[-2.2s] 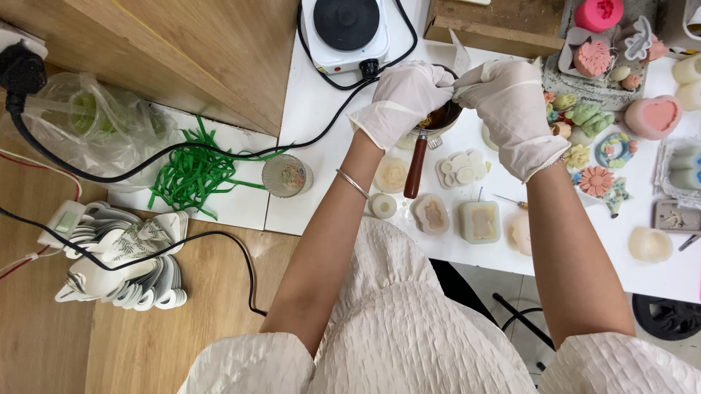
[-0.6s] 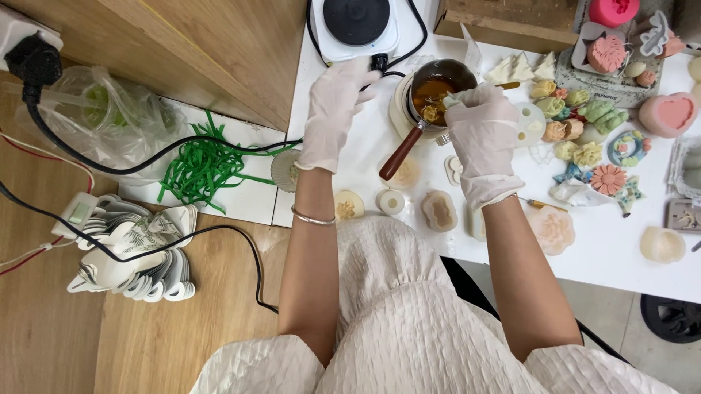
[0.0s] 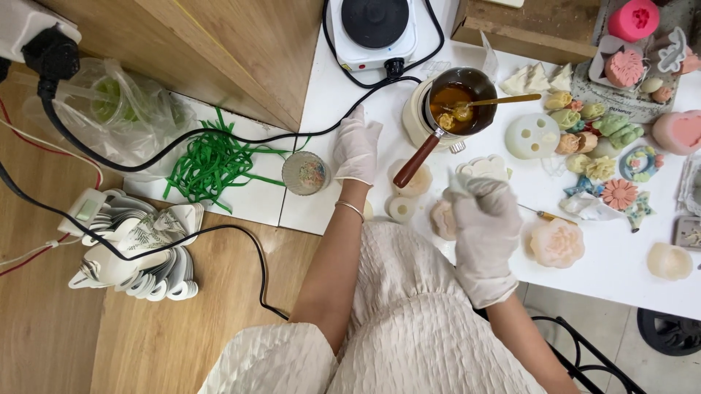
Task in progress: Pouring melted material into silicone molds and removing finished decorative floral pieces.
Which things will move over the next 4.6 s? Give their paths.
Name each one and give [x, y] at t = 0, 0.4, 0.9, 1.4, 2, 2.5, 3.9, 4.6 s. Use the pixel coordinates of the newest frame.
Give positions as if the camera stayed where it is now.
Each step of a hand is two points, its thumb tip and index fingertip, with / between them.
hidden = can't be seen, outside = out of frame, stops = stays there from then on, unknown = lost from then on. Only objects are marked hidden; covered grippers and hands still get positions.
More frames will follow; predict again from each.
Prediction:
small folded white tissue: [458, 186] hidden hidden hidden [354, 120] [486, 95] [430, 184] [412, 204]
left hand: [379, 123]/[359, 105] [352, 125]/[355, 110] [349, 121]/[354, 112] [348, 125]/[350, 110] [355, 123]/[352, 119] [449, 112]/[465, 72] [467, 242]/[422, 200] [422, 228]/[399, 211]
right hand: [459, 191]/[462, 187] [379, 172]/[377, 167] [383, 127]/[386, 133] [376, 121]/[377, 122] [359, 123]/[360, 124] [490, 100]/[489, 105] [435, 187]/[437, 184] [411, 205]/[415, 199]

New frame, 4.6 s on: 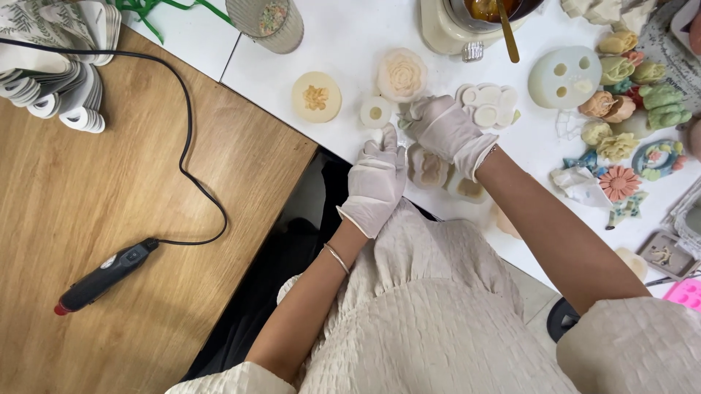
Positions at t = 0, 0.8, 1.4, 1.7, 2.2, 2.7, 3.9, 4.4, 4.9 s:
small folded white tissue: [405, 120] [424, 114] outside outside outside [654, 232] [595, 242] stops
pale green rectangular silicone mold: [468, 186] [468, 186] [468, 186] [468, 186] [468, 186] [468, 186] [468, 186] [473, 182] [541, 200]
left hand: [404, 155]/[387, 126] [421, 159]/[426, 127] outside outside outside [564, 63]/outside [500, 202]/[486, 150] [401, 201]/[397, 168] [420, 179]/[431, 150]
right hand: [403, 124]/[411, 121] [436, 123]/[437, 118] outside outside [605, 3]/outside [660, 229]/[669, 230] [513, 235]/[606, 165] [472, 184]/[478, 142] [534, 209]/[561, 165]

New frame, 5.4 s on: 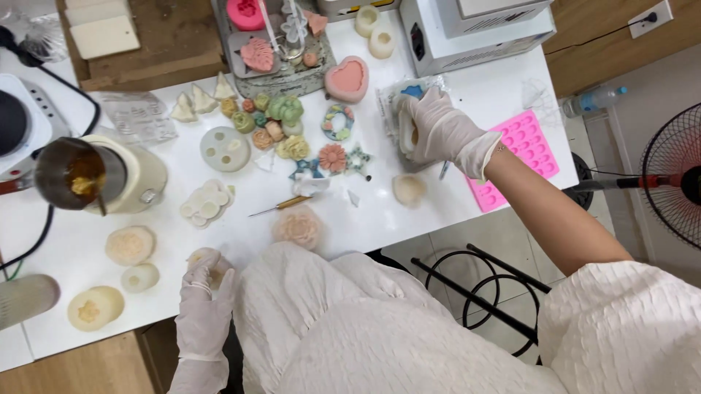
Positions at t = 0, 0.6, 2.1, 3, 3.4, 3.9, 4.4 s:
pale green rectangular silicone mold: [411, 131] [462, 99] [477, 95] stops
pinkish oval silicone mold: [208, 266] [208, 266] [207, 271] [522, 89] [522, 83] [508, 93] [467, 122]
left hand: [232, 276]/[216, 256] [259, 305]/[232, 292] [130, 369]/outside [265, 275]/[181, 284] [333, 263]/[272, 263] [498, 201]/[484, 186] [361, 308]/[377, 280]
right hand: [413, 137]/[401, 109] [469, 107]/[456, 81] [221, 271]/[211, 261] [516, 110]/[508, 85] [519, 91]/[518, 85] [623, 60]/[582, 46] [249, 205]/[247, 143]

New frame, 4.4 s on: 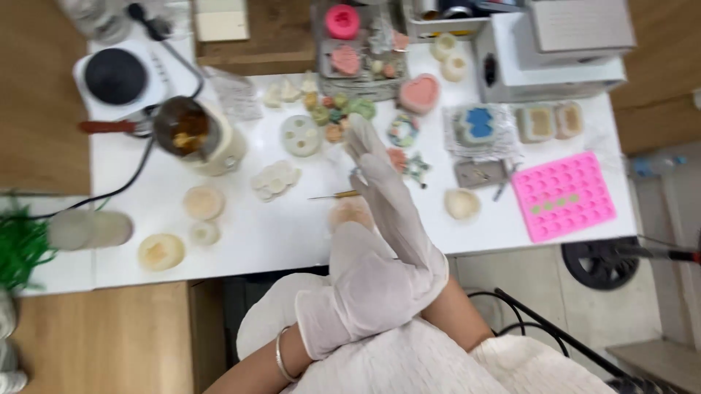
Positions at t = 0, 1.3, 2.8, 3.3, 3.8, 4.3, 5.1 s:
steel saucepan with wooden handle: [184, 128] [184, 128] [201, 150] stops
long gold spoon: [200, 150] [204, 171] [207, 148] [198, 147] [204, 165] [204, 153] [200, 147]
left hand: [421, 287]/[439, 266] [208, 322]/[204, 325] [168, 198]/[160, 194] [176, 200]/[173, 205] [183, 201]/[179, 203] [185, 202]/[180, 205] [177, 182]/[199, 198]
right hand: [368, 161]/[359, 121] [180, 170]/[188, 168] [205, 147]/[189, 142] [190, 156]/[186, 149] [190, 168]/[184, 163] [192, 161]/[186, 157] [200, 157]/[192, 150]

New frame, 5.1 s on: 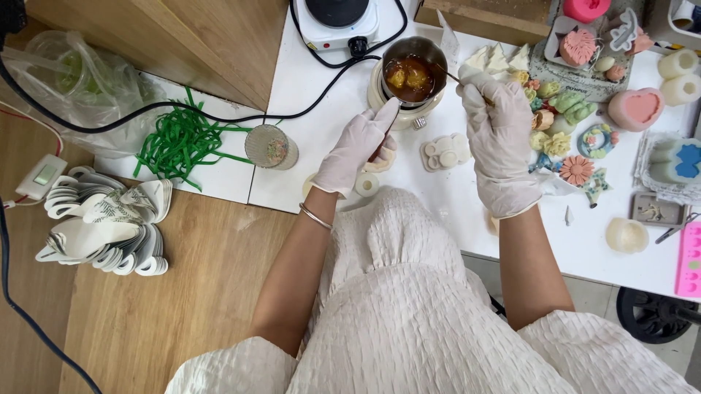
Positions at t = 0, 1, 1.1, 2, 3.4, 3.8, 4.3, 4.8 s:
steel saucepan with wooden handle: [413, 71] [351, 105] [343, 119] [353, 147] [362, 141] stops
long gold spoon: [451, 77] [398, 121] [387, 133] [372, 169] [369, 160] stops
left hand: [396, 105]/[394, 128] [336, 154]/[336, 179] [331, 165]/[331, 190] [352, 193]/[348, 205] [356, 190]/[340, 196] [356, 190]/[339, 196] [355, 194]/[338, 192] [354, 195]/[338, 192]
right hand: [465, 89]/[461, 78] [418, 150]/[408, 123] [409, 160]/[399, 140] [377, 190]/[373, 165] [368, 195]/[371, 163] stops

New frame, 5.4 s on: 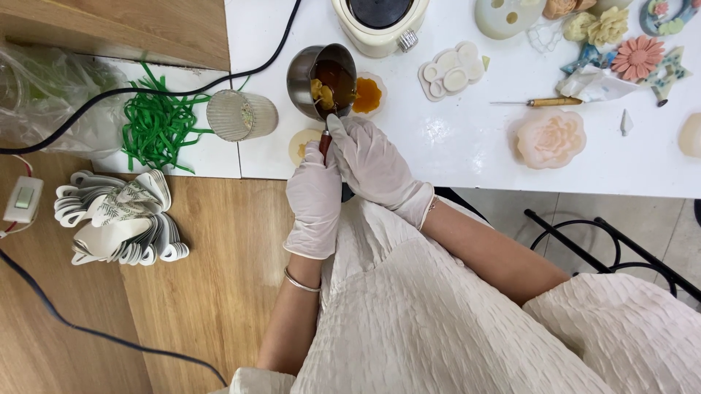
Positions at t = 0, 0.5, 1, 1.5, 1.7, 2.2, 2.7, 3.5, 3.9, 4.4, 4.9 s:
steel saucepan with wooden handle: [322, 82] [323, 81] [322, 80] [322, 78] [321, 78] [318, 79] [298, 86] [320, 77] [322, 76] [322, 75] [310, 78]
long gold spoon: [334, 109] [335, 109] [336, 107] [335, 106] [336, 107] [335, 107] [323, 127] [345, 111] [346, 110] [346, 113] [337, 119]
left hand: [330, 149]/[316, 150] [330, 151]/[316, 149] [330, 152]/[318, 149] [331, 154]/[313, 146] [331, 154]/[314, 147] [329, 154]/[315, 145] [309, 145]/[315, 149] [331, 143]/[315, 147] [332, 142]/[317, 140] [330, 143]/[317, 138] [317, 137]/[318, 137]
right hand: [341, 155]/[334, 114] [341, 154]/[335, 113] [342, 155]/[336, 112] [342, 156]/[336, 113] [341, 158]/[336, 113] [340, 155]/[335, 113] [332, 175]/[319, 141] [347, 159]/[342, 118] [348, 157]/[344, 118] [348, 156]/[344, 118] [341, 163]/[336, 129]

